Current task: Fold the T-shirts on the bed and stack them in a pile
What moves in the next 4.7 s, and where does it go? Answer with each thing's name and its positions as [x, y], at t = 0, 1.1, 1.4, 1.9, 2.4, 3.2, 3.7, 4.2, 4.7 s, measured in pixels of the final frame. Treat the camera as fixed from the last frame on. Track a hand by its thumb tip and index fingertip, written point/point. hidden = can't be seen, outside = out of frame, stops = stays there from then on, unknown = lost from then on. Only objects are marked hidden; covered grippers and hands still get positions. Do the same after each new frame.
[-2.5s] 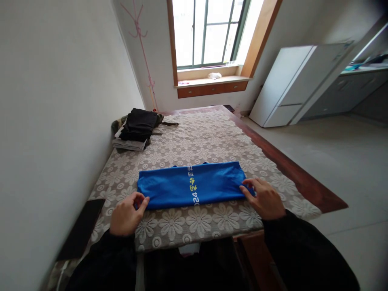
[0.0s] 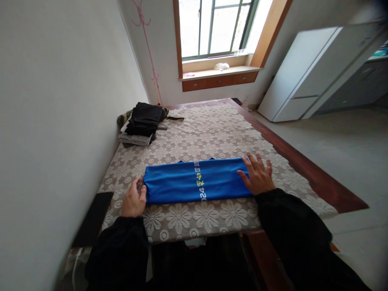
blue printed T-shirt: [198, 180] [203, 180] [214, 169] [230, 178] [228, 180] [229, 180] [221, 188] stops
left hand: [142, 186]/[140, 179] [140, 205]/[136, 202] [202, 203]/[195, 183] [211, 199]/[213, 198] [206, 202]/[209, 201] [208, 203]/[210, 201] [206, 197]/[205, 200] [212, 203]/[215, 196] [226, 222]/[221, 193]
right hand: [239, 172]/[241, 159] [151, 189]/[147, 186] [236, 170]/[239, 164] [259, 181]/[261, 170] [256, 184]/[251, 174] [238, 170]/[236, 160] [209, 178]/[195, 181] [196, 180]/[195, 182] [203, 177]/[199, 179]

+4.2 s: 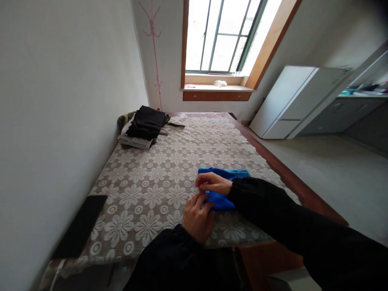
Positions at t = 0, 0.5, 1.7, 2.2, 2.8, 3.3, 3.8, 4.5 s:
blue printed T-shirt: [222, 196] [222, 196] [222, 196] [222, 196] [230, 189] stops
left hand: [213, 212]/[216, 206] [226, 232]/[221, 202] [208, 206]/[204, 197] [219, 220]/[220, 200] [220, 222]/[222, 202] [220, 223]/[222, 203] [206, 207]/[204, 193] [198, 184]/[200, 182]
right hand: [198, 188]/[197, 190] [206, 185]/[201, 187] [216, 169]/[214, 162] [245, 189]/[248, 180] [252, 183]/[250, 177] [247, 187]/[244, 181] [247, 190]/[249, 172] [253, 190]/[239, 177]

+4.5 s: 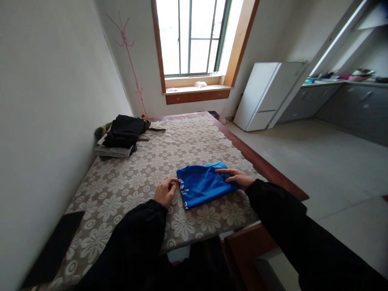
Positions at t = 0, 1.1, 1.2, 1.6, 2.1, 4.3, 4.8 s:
blue printed T-shirt: [206, 184] [236, 163] stops
black T-shirt with chest logo: [127, 128] [127, 128] [127, 128] [127, 128] [127, 128] [164, 173] [161, 178]
left hand: [176, 184]/[179, 182] [177, 190]/[181, 188] [177, 190]/[181, 189] [179, 191]/[182, 189] [179, 191]/[183, 188] [186, 168]/[186, 161] unknown
right hand: [226, 182]/[215, 172] [244, 180]/[252, 168] [254, 182]/[264, 172] [233, 160]/[228, 153] [223, 160]/[221, 155] unknown

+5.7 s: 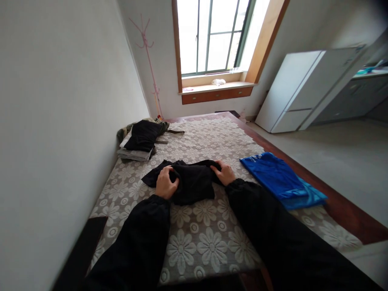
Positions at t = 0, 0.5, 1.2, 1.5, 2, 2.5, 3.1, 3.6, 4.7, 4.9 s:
black T-shirt with chest logo: [188, 181] [199, 193] [199, 216] [198, 215] [201, 208] [195, 202] [195, 198] [195, 191] stops
left hand: [176, 177]/[173, 168] [198, 203]/[200, 196] [176, 179]/[167, 188] [181, 185]/[173, 193] [183, 191]/[180, 193] [178, 177]/[177, 180] [179, 179]/[178, 183] stops
right hand: [212, 165]/[212, 163] [210, 166]/[211, 168] [210, 166]/[210, 168] [208, 169]/[208, 170] [208, 169]/[206, 169] [209, 169]/[206, 170] [208, 171]/[206, 172] stops

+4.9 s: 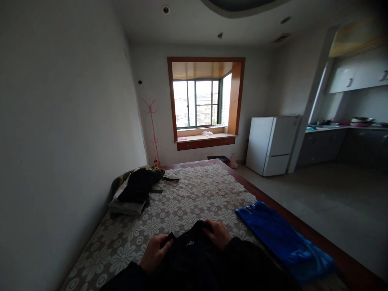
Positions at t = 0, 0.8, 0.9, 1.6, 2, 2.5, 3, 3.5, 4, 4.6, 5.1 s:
black T-shirt with chest logo: [193, 264] [193, 268] [195, 271] outside outside outside outside outside [192, 289] outside outside

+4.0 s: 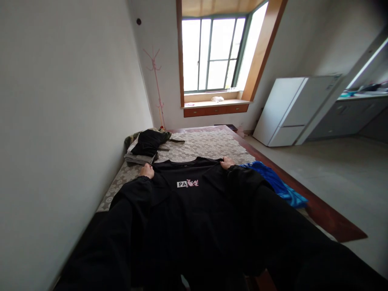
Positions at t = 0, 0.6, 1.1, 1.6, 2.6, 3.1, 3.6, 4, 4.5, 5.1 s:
black T-shirt with chest logo: [191, 210] [193, 214] [194, 214] [193, 216] [194, 219] [194, 219] [185, 213] stops
left hand: [157, 169]/[154, 167] [144, 198]/[140, 202] [141, 231]/[132, 240] [126, 247]/[123, 251] [120, 268]/[115, 276] [181, 239]/[185, 219] [166, 211]/[164, 196] [152, 185]/[146, 178] [127, 205]/[124, 195] [135, 215]/[131, 219]
right hand: [217, 164]/[219, 162] [238, 193]/[242, 197] [251, 217]/[259, 225] [266, 227]/[278, 240] unknown

